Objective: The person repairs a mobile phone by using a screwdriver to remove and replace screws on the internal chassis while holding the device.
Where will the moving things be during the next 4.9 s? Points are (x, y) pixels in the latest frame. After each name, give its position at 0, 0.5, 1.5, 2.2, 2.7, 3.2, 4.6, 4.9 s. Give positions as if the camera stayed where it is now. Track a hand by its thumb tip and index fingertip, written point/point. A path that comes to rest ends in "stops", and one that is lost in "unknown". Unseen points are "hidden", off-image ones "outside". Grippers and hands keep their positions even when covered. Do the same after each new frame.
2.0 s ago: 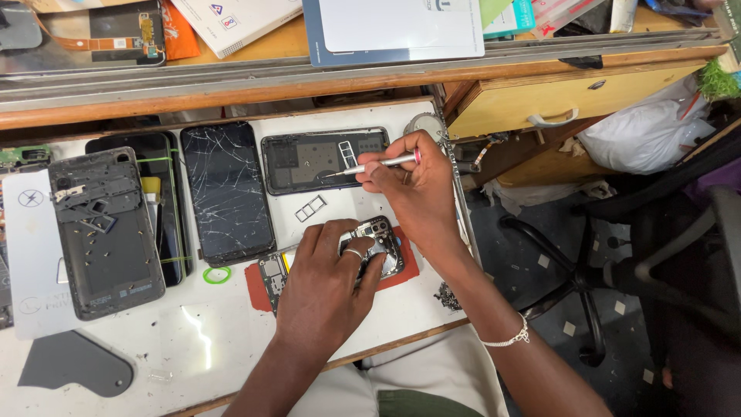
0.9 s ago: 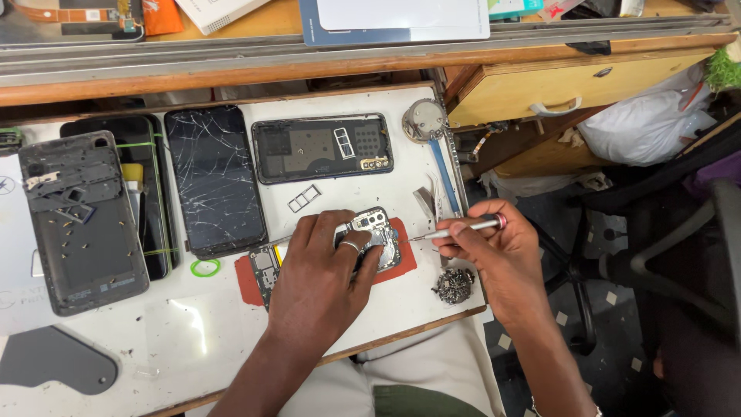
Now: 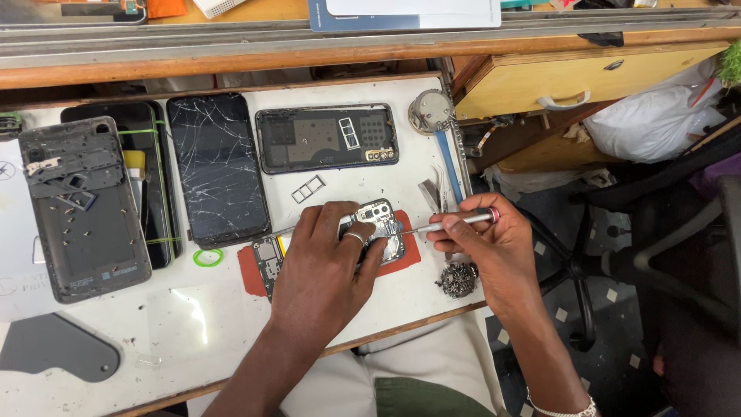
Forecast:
silver precision screwdriver with pink cap: (452, 224) (453, 222) (453, 219) (454, 224) (454, 224) (462, 219) (451, 231) (436, 232)
left hand: (381, 246)/(366, 233) (382, 243)/(353, 191) (382, 243)/(364, 217) (380, 242)/(363, 220) (372, 249)/(386, 229) (368, 252)/(377, 238) (374, 249)/(374, 238) (374, 244)/(372, 221)
right hand: (451, 218)/(459, 209) (453, 218)/(460, 207) (451, 216)/(460, 205) (439, 231)/(454, 213) (439, 230)/(454, 213) (448, 222)/(469, 204) (434, 234)/(450, 218) (423, 241)/(425, 220)

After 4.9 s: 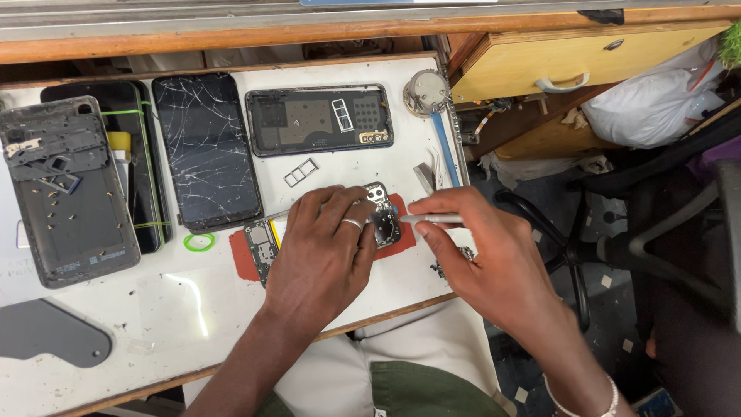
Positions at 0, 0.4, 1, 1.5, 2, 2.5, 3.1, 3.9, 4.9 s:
silver precision screwdriver with pink cap: (433, 218) (402, 211) (410, 203) (415, 202) (428, 195) hidden hidden (520, 237) (490, 252)
opened phone with exposed battery: (323, 233) (322, 233) (320, 233) (320, 235) (328, 233) (329, 234) (328, 236) (332, 233) (355, 206)
left hand: (369, 231)/(367, 208) (367, 237)/(366, 209) (366, 230)/(362, 206) (354, 228)/(336, 165) (311, 230)/(306, 148) (310, 235)/(302, 150) (311, 236)/(308, 153) (388, 262)/(373, 186) (400, 228)/(348, 143)
right hand: (420, 228)/(422, 206) (381, 232)/(402, 188) (387, 212)/(396, 199) (387, 212)/(413, 196) (404, 208)/(431, 187) (393, 221)/(420, 206) (400, 223)/(419, 208) (510, 231)/(532, 228) (495, 242)/(503, 229)

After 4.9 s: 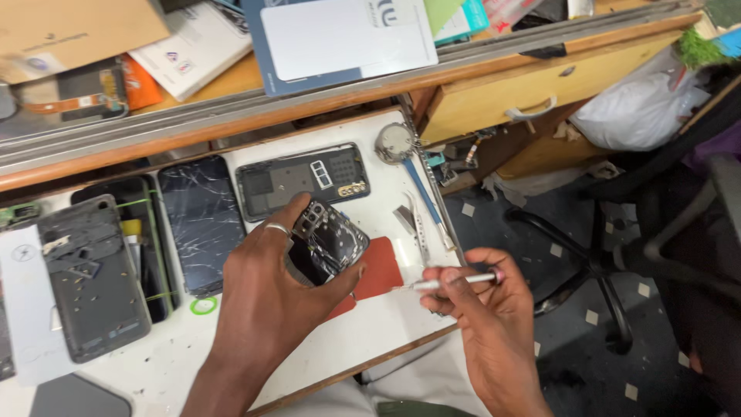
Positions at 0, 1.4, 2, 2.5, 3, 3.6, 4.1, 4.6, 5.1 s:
silver precision screwdriver with pink cap: (452, 280) (430, 386) (450, 390) (437, 383) (427, 239) (350, 182) (337, 180) (360, 222) (353, 252)
opened phone with exposed battery: (310, 255) (308, 388) (352, 389) (321, 385) (295, 352) (303, 325) stops
left hand: (354, 270)/(299, 200) (306, 346)/(284, 302) (286, 330)/(310, 285) (325, 362)/(308, 330) (287, 319)/(279, 299) (296, 296)/(294, 282) (296, 288)/(296, 278) (293, 294)/(292, 273) (297, 298)/(292, 278)
right hand: (453, 270)/(464, 256) (380, 363)/(371, 350) (389, 333)/(382, 321) (398, 327)/(399, 316) (425, 255)/(417, 222) (356, 171)/(366, 157) (337, 174)/(351, 155) (366, 207)/(373, 187) (360, 239)/(368, 219)

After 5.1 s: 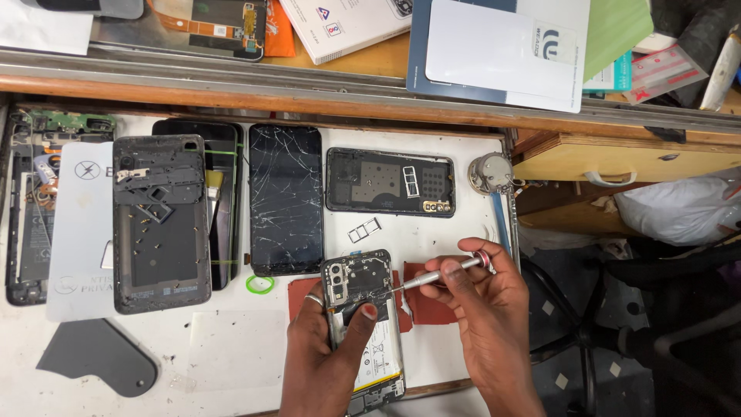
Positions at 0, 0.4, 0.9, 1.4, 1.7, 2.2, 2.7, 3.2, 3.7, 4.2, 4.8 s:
silver precision screwdriver with pink cap: (435, 275) (433, 274) (436, 276) (438, 276) (436, 276) (436, 275) (444, 297) (416, 308) (405, 286) (411, 292) (408, 278)
right hand: (451, 265)/(457, 245) (447, 264)/(454, 243) (448, 264)/(456, 246) (449, 260)/(455, 249) (446, 261)/(452, 250) (447, 263)/(454, 250) (446, 293)/(471, 286) (408, 322)/(428, 305) (401, 307)/(417, 276) (389, 304)/(404, 290) (392, 298)/(417, 276)

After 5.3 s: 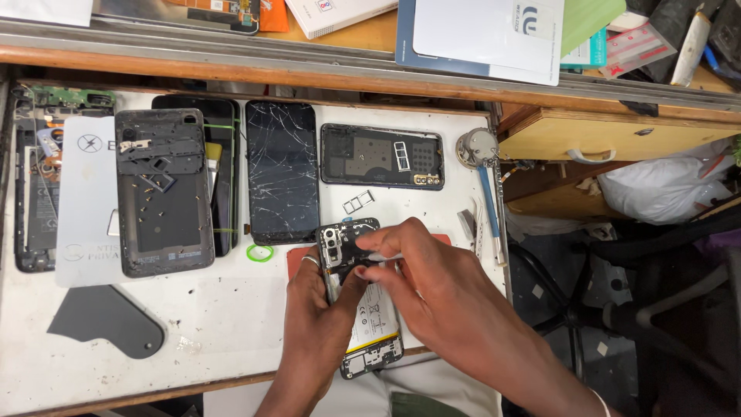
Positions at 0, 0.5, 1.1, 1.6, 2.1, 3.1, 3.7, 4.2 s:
silver precision screwdriver with pink cap: (387, 257) (465, 245) (435, 385) (464, 283) (464, 280) (516, 200) (431, 160) (431, 162)
opened phone with exposed battery: (360, 298) (360, 296) (325, 323) (354, 286) stops
left hand: (363, 271)/(360, 256) (365, 267)/(358, 261) (307, 307)/(287, 276) (337, 314)/(322, 323) (331, 331)/(292, 340) (426, 327)/(413, 274) (426, 316)/(410, 273) (426, 316)/(412, 270)
right hand: (377, 271)/(387, 247) (441, 247)/(459, 230) (406, 394)/(395, 382) (432, 273)/(424, 283) (437, 271)/(440, 279) (517, 192)/(539, 198) (415, 161)/(438, 154) (419, 160)/(443, 153)

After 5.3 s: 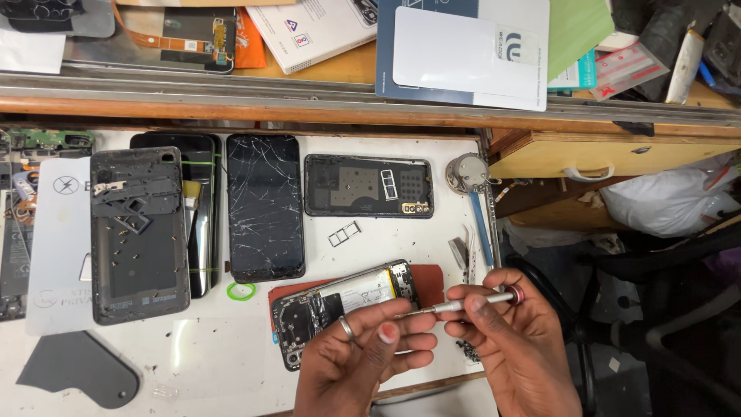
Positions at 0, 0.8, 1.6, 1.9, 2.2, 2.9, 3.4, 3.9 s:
silver precision screwdriver with pink cap: (461, 303) (465, 311) (451, 320) (439, 321) (501, 289) (467, 274) (450, 261) (433, 251)
left hand: (390, 326)/(408, 302) (380, 321)/(393, 312) (375, 327)/(384, 317) (386, 331)/(393, 322) (394, 329)/(395, 318) (420, 332)/(406, 321) (418, 331)/(408, 312) (418, 332)/(411, 304)
right hand: (479, 296)/(485, 285) (472, 305)/(487, 293) (460, 317)/(477, 308) (456, 315)/(461, 306) (494, 290)/(521, 280) (453, 277)/(478, 257) (439, 275)/(445, 247) (415, 260)/(434, 249)

